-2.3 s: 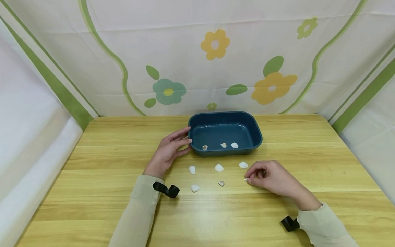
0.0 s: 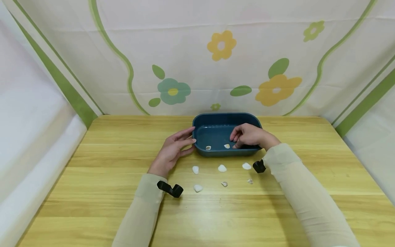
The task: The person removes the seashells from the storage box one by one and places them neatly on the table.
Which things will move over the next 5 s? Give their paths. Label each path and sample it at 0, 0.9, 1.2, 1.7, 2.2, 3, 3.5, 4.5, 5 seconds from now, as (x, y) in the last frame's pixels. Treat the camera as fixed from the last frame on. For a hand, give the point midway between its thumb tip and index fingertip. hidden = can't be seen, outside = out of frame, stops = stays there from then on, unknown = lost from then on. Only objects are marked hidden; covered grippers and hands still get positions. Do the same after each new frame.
round white seashell: hidden (230, 146) (230, 147) (227, 144) (227, 138) (228, 135) (231, 131) (220, 159) (204, 191)
right hand: (233, 144) (231, 147) (231, 147) (229, 144) (229, 138) (230, 135) (234, 131) (221, 158) (204, 193)

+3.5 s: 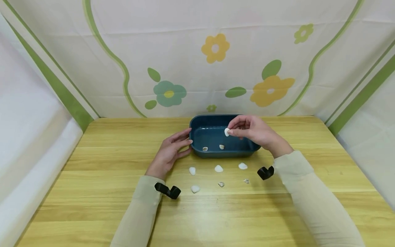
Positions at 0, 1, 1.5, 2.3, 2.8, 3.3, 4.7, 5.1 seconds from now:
round white seashell: (226, 132) (215, 159) (201, 191) (196, 207) stops
right hand: (229, 131) (216, 159) (201, 193) (194, 208) (193, 207) (192, 203) (232, 150) (232, 149)

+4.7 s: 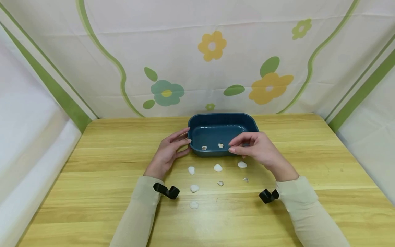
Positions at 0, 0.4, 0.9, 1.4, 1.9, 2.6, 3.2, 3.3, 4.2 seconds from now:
right hand: (231, 148) (230, 148) (223, 141) (221, 142) (221, 145) (221, 144) stops

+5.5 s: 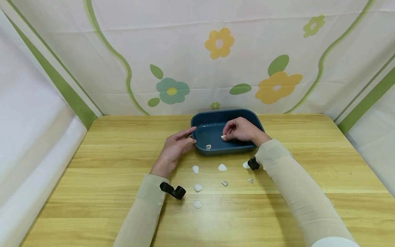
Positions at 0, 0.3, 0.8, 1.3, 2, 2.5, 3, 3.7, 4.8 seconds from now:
small cream seashell: (223, 137) (223, 138) (222, 131) (219, 125) (222, 135) (223, 153) (225, 178) (227, 197) (229, 197)
right hand: (224, 138) (224, 138) (223, 131) (219, 125) (223, 135) (225, 154) (226, 179) (228, 200) (229, 200)

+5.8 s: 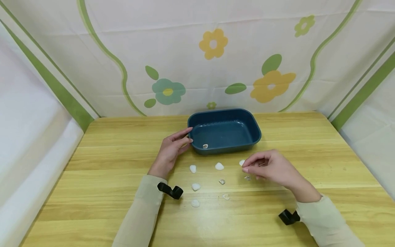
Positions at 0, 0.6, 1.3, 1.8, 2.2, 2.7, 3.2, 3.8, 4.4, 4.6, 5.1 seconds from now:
right hand: (244, 171) (245, 163) (214, 137) (204, 142) stops

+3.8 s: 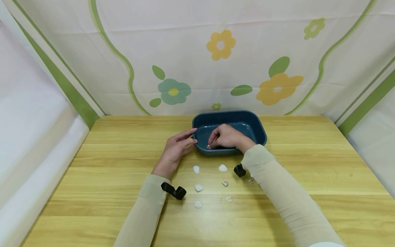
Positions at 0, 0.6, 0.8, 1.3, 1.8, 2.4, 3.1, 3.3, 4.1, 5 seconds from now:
small brown-and-white seashell: (209, 146) (209, 146) (209, 145) (209, 143) (207, 130) (209, 129) (220, 141) (223, 148) (236, 175) (255, 196)
right hand: (208, 146) (208, 145) (208, 145) (208, 143) (207, 129) (209, 128) (221, 141) (225, 148) (238, 176) (255, 199)

